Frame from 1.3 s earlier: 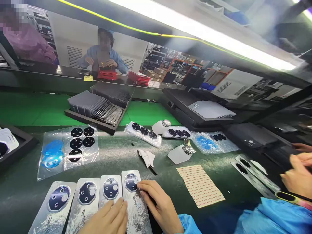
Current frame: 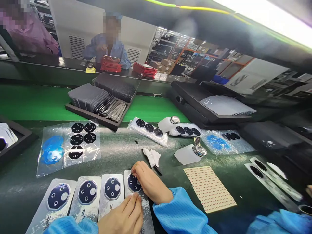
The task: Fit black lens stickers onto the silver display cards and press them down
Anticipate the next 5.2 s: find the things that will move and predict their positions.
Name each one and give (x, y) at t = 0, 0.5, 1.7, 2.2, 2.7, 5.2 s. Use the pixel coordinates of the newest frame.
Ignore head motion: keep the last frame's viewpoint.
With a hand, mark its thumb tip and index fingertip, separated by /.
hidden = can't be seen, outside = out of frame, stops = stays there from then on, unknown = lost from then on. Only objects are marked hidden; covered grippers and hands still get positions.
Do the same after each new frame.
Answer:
white wiping cloth: (152, 157) (152, 157) (152, 157) (152, 157) (152, 157) (145, 153)
black tweezers: (157, 170) hidden (151, 166) (158, 152) (174, 149) (154, 153)
left hand: (145, 229)/(143, 206) (144, 229)/(143, 206) (143, 224)/(140, 200) (141, 220)/(140, 198) (142, 222)/(140, 198) outside/(102, 229)
right hand: (137, 172)/(132, 177) (148, 168)/(145, 166) (155, 175)/(153, 174) (155, 152)/(156, 151) (165, 149)/(164, 147) (150, 152)/(151, 148)

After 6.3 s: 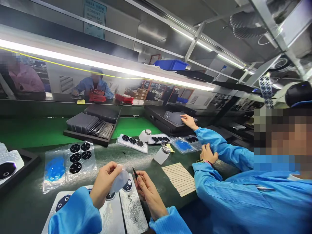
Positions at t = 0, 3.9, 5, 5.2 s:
white wiping cloth: (119, 180) (169, 151) (134, 190) (135, 192)
left hand: (124, 165)/(121, 173) outside/(125, 229) outside/(134, 211) outside/(133, 211)
right hand: (137, 177)/(134, 176) (171, 149)/(173, 152) (138, 189)/(133, 188) (138, 190)/(134, 188)

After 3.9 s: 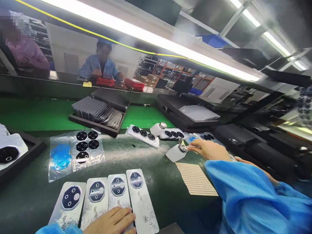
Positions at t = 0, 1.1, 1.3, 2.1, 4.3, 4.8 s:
white wiping cloth: (186, 148) (143, 185) (143, 187) (144, 185) (140, 178) (148, 171)
left hand: (130, 233)/(134, 227) outside/(143, 208) outside/(142, 208) outside/(141, 209) unknown
right hand: (189, 147)/(190, 149) (149, 188)/(143, 184) (149, 189)/(143, 185) (149, 189)/(143, 184) (146, 180)/(140, 177) (154, 173)/(147, 170)

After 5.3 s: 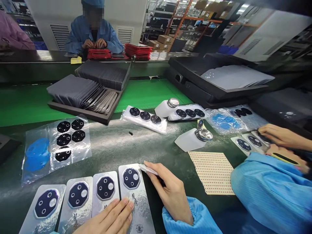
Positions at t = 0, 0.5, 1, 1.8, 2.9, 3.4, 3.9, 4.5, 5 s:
white wiping cloth: (147, 169) (139, 187) (136, 186) (136, 187) (232, 144) (216, 135) (201, 146) (109, 203) (108, 199)
right hand: (152, 172)/(143, 166) (146, 189)/(139, 189) (143, 186)/(137, 186) (143, 189)/(136, 186) (235, 150)/(230, 143) (218, 131)/(217, 137) (194, 158)/(188, 152) (112, 199)/(114, 202) (121, 201)/(111, 204)

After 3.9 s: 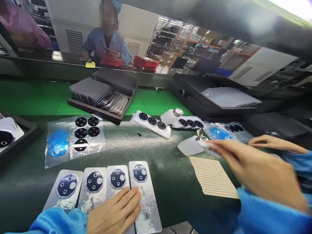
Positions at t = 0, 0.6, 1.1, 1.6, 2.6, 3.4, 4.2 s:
white wiping cloth: (206, 144) (123, 188) (121, 187) (122, 187) (135, 194) (133, 192) (128, 207)
left hand: outside/(144, 204) outside/(130, 213) outside/(129, 215) (124, 228)/(129, 213) (126, 233)/(129, 213) (124, 228)/(128, 214) (119, 202)/(119, 200)
right hand: (201, 152)/(194, 150) (127, 184)/(127, 189) (132, 190)/(124, 190) (133, 190)/(124, 188) (134, 187)/(135, 196) (132, 188)/(133, 191) (128, 205)/(129, 205)

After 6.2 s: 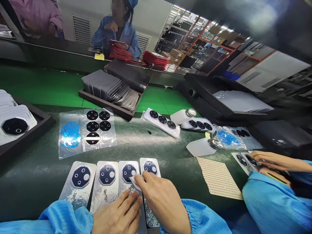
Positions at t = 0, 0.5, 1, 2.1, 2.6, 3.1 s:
white wiping cloth: (135, 182) (135, 180) (135, 181) (222, 137) (206, 143) (187, 150)
right hand: (145, 185)/(138, 182) (144, 184)/(138, 183) (143, 182)/(138, 184) (235, 135)/(230, 143) unknown

